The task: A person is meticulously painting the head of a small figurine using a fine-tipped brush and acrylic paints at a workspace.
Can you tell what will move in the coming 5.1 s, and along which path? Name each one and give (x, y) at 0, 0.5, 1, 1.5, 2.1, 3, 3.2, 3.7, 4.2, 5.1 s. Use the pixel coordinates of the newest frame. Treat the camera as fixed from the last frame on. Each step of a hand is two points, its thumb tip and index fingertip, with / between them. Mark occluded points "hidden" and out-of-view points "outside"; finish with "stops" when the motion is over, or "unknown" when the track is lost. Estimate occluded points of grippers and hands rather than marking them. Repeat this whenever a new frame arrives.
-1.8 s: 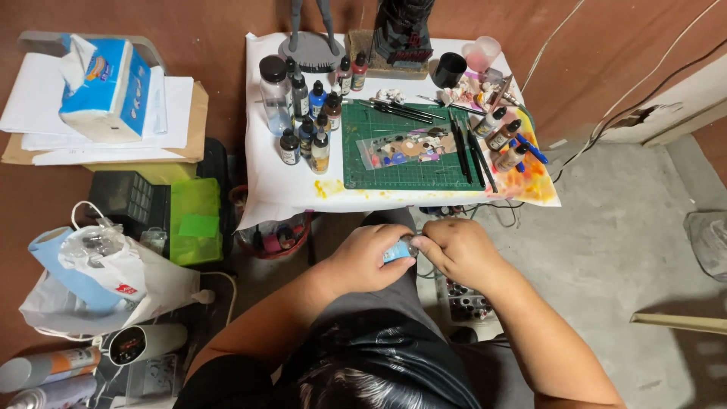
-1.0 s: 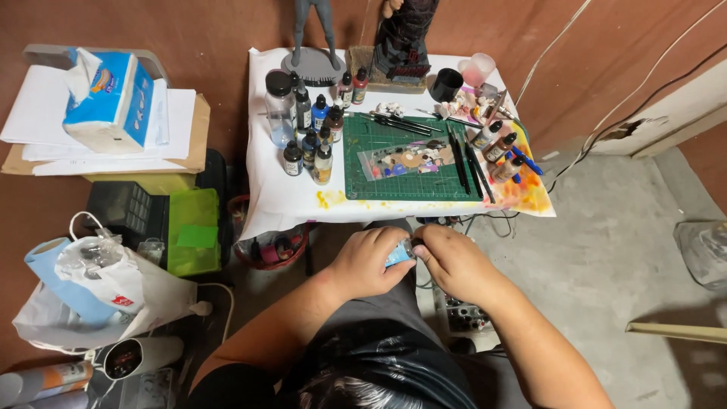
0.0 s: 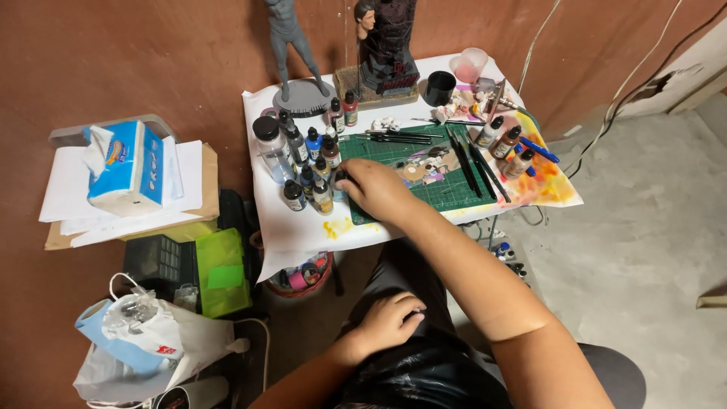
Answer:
figurine head on a stick: (365, 19) (365, 19) (366, 22) (367, 25) (361, 24) outside outside (538, 194) (532, 226) (522, 226)
left hand: (420, 316)/(423, 310) (417, 309)/(407, 313) (432, 159)/(424, 141) (360, 53)/(341, 43) (349, 53)/(357, 50) (354, 30)/(351, 19) (390, 8)/(400, 11) (501, 220)/(512, 220) (506, 250)/(517, 250) (497, 249)/(508, 250)
right hand: (338, 184)/(343, 174) (448, 251)/(428, 252) outside (561, 296)/(553, 293) (547, 285)/(542, 281) (546, 286)/(541, 282) (545, 287)/(540, 282) (535, 288)/(530, 293) (524, 287)/(521, 291) (520, 289)/(518, 292)

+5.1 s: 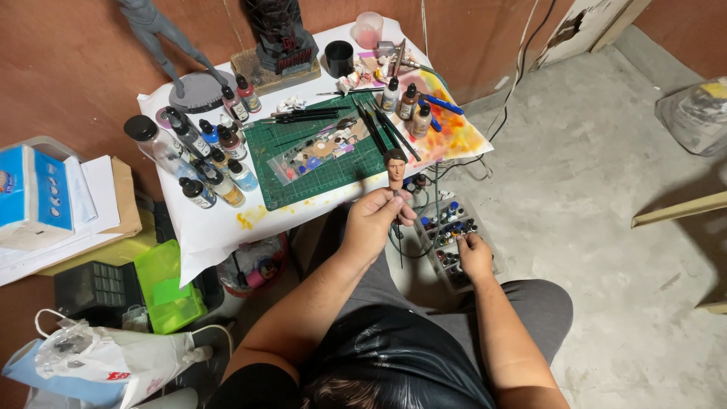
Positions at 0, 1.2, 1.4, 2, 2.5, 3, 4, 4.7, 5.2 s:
figurine head on a stick: (395, 167) (393, 171) (394, 172) (398, 171) (375, 180) (274, 224) (246, 237) (319, 201) (378, 220)
miniature black eyeglasses: hidden hidden hidden hidden hidden hidden hidden (360, 217) (402, 245)
left hand: (399, 198)/(410, 196) (399, 202)/(408, 201) (398, 203)/(408, 201) (398, 202)/(406, 199) (380, 204)/(389, 202) (273, 240)/(286, 246) (236, 251)/(244, 266) (332, 227)/(337, 221) (395, 243)/(398, 236)
right hand: (459, 237)/(459, 241) (457, 238)/(457, 241) (456, 239)/(456, 241) (455, 239)/(456, 241) (457, 237)/(459, 240) (369, 197)/(368, 195) (275, 130)/(281, 130) (362, 221)/(363, 218) (406, 249)/(405, 244)

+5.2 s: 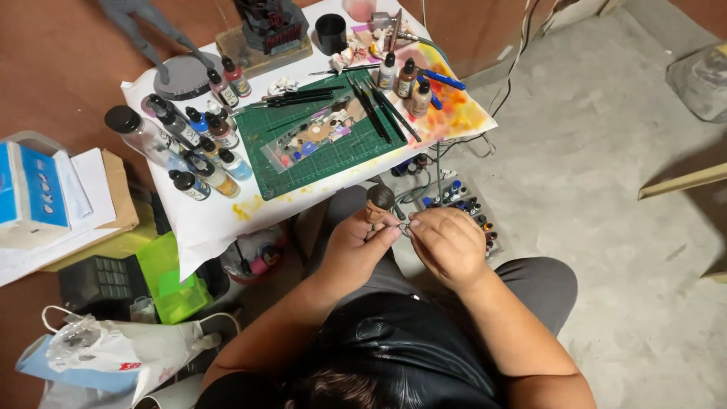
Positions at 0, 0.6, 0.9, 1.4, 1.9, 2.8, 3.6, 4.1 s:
figurine head on a stick: (379, 203) (393, 235) (394, 234) (387, 225) (380, 231) (385, 227) (388, 232) (383, 228)
miniature black eyeglasses: (406, 228) (417, 241) (416, 242) (414, 239) (411, 245) (410, 238) stops
left hand: (398, 227)/(400, 219) (408, 233)/(390, 252) (406, 233)/(386, 252) (406, 232)/(401, 239) (406, 236)/(407, 234) (409, 242)/(410, 225) stops
right hand: (409, 232)/(409, 227) (420, 250)/(421, 234) (418, 249)/(419, 238) (418, 246)/(419, 235) (421, 243)/(418, 240) (420, 239)/(420, 236) (415, 245)/(418, 231) (425, 263)/(425, 251)

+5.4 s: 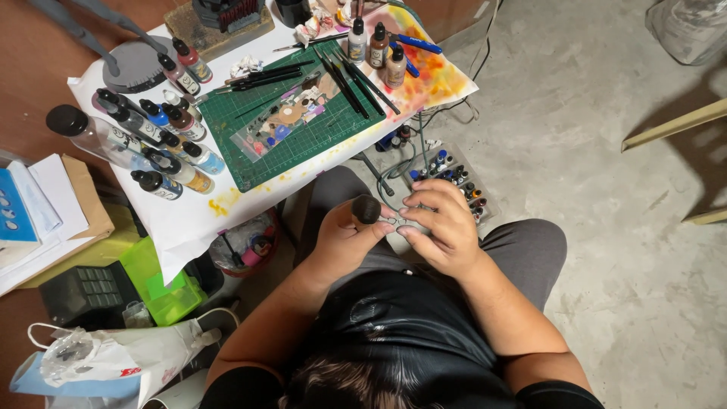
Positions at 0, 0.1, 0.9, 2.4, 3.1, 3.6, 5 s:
figurine head on a stick: (366, 209) (368, 211) (363, 200) (361, 182) (363, 177) (360, 171) (379, 186)
miniature black eyeglasses: (395, 222) (395, 223) (402, 213) (398, 207) stops
left hand: (393, 221)/(393, 207) (394, 221)/(393, 207) (392, 213)/(391, 203) (391, 207)/(392, 208) (393, 202)/(393, 202) (391, 202)/(391, 204) (395, 208)/(395, 206)
right hand: (402, 228)/(401, 213) (401, 228)/(399, 213) (405, 220)/(407, 208) (409, 204)/(404, 200) (411, 198)/(402, 198) (407, 196)/(400, 201) (399, 202)/(399, 202)

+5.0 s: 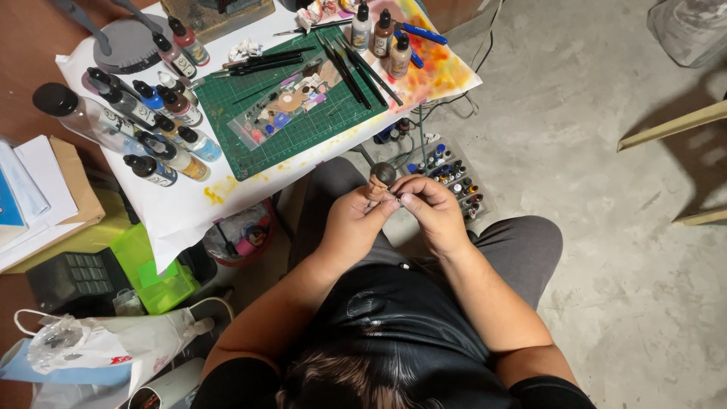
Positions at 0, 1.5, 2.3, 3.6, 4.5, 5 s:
figurine head on a stick: (382, 178) (373, 171) (348, 178) (370, 225) (394, 237) (383, 221)
miniature black eyeglasses: (396, 197) (404, 200) (376, 214) (399, 234) (402, 223) (403, 218)
left hand: (397, 201)/(397, 199) (400, 199)/(399, 197) (375, 203)/(379, 208) (401, 224)/(398, 225) (399, 223)/(395, 211) (395, 218)/(399, 215)
right hand: (402, 196)/(401, 196) (415, 187)/(409, 176) (406, 197)/(386, 202) (447, 197)/(408, 188) (398, 224)/(394, 224) (409, 212)/(408, 215)

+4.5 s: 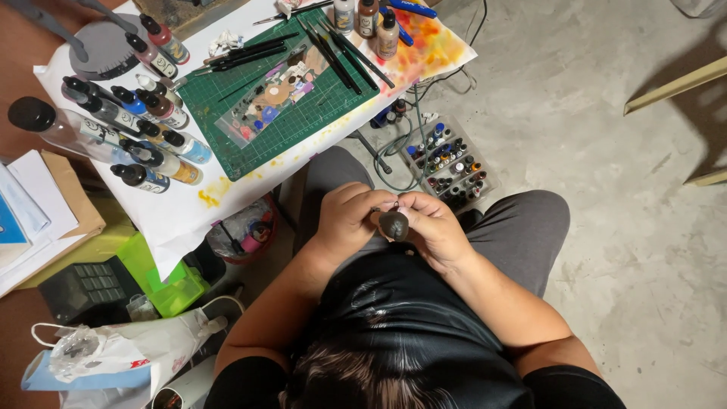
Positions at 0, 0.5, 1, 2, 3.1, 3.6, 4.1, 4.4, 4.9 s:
figurine head on a stick: (393, 225) (380, 209) (381, 206) (387, 216) (369, 208) (374, 223) (378, 230) (361, 224) (352, 223)
miniature black eyeglasses: (401, 210) (402, 204) (401, 206) (406, 210) (399, 216) (399, 230) (396, 236) (393, 230) (389, 228)
left hand: (398, 210)/(392, 198) (393, 205)/(396, 202) (398, 205)/(396, 208) (390, 204)/(397, 215) (397, 215)/(395, 201) (398, 224)/(399, 220) (392, 222)/(396, 232) (399, 228)/(399, 227) (392, 225)/(394, 217)
right hand: (397, 211)/(393, 211) (407, 197)/(407, 201) (410, 196)/(405, 201) (413, 194)/(402, 202) (395, 227)/(401, 225) (393, 245)/(399, 242) (390, 248)/(396, 247) (406, 218)/(403, 237) (397, 238)/(395, 241)

